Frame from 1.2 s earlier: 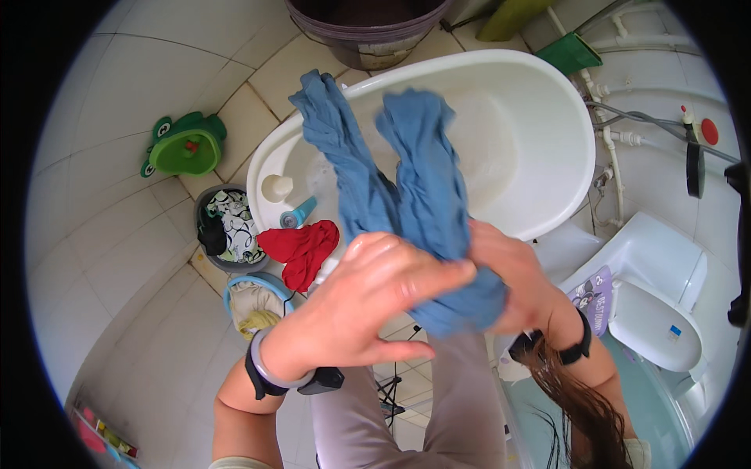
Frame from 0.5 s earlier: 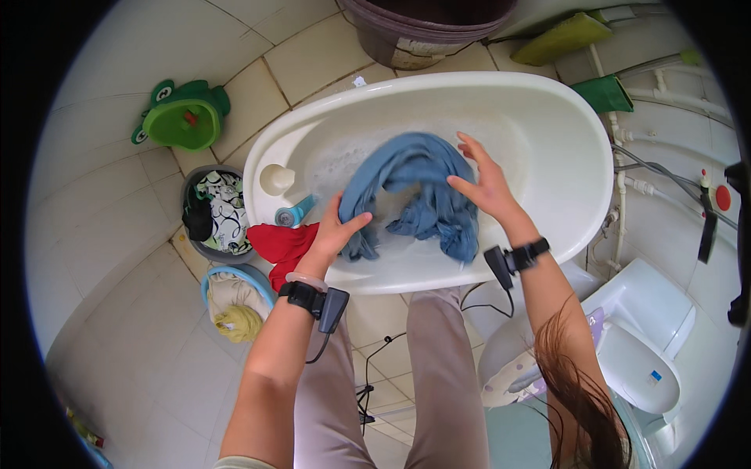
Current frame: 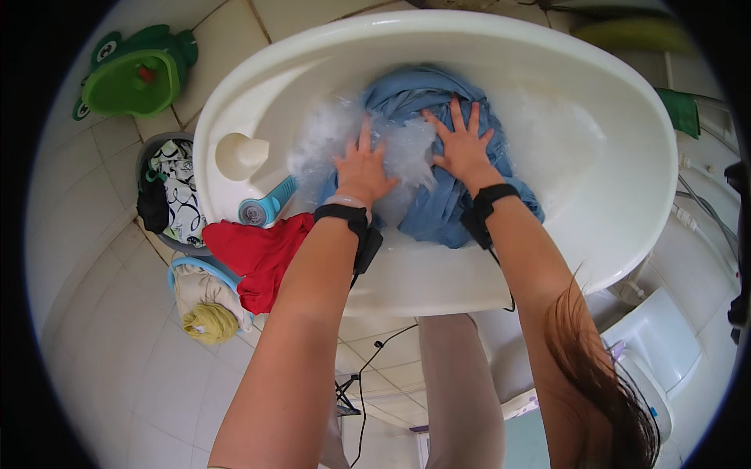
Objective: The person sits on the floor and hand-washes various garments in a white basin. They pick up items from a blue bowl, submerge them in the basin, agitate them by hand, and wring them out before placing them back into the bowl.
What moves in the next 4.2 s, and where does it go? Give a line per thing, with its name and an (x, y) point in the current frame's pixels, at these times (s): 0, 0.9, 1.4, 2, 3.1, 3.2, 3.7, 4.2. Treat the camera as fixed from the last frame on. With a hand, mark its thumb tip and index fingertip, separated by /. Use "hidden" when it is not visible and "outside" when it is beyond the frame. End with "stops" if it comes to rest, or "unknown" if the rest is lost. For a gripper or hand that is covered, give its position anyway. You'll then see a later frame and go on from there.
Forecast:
blue garment: (440, 158) (447, 165) (439, 155) (438, 171) (439, 169) (435, 173) (460, 219) (439, 223)
left hand: (393, 181)/(385, 139) (399, 115)/(419, 122) (391, 197)/(386, 158) (378, 141)/(400, 142) (422, 210)/(405, 170) (424, 218)/(403, 178) (442, 189)/(414, 192) (436, 281)/(418, 237)
right hand: (438, 159)/(424, 114) (397, 155)/(417, 130) (429, 142)/(408, 95) (391, 219)/(396, 142) (447, 175)/(470, 150) (446, 196)/(462, 174) (515, 296)/(518, 257) (451, 269)/(451, 209)

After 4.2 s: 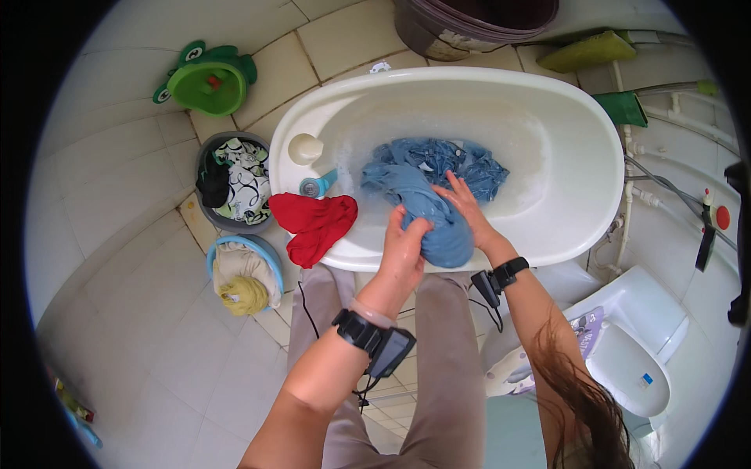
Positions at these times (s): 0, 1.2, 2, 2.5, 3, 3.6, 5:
blue garment: (429, 193) (484, 228) (523, 213) (499, 215) (479, 229) (362, 205) (133, 295)
left hand: (427, 221)/(416, 200) (452, 239)/(462, 211) (168, 315)/(286, 109) (446, 215)/(423, 196) (457, 242)/(448, 225) (284, 247)/(230, 192) (231, 387)/(229, 374)
right hand: (441, 231)/(438, 189) (535, 214)/(515, 208) (567, 222)/(562, 185) (527, 232)/(531, 199) (535, 226)/(499, 206) (477, 255)/(431, 173) (181, 360)/(181, 328)

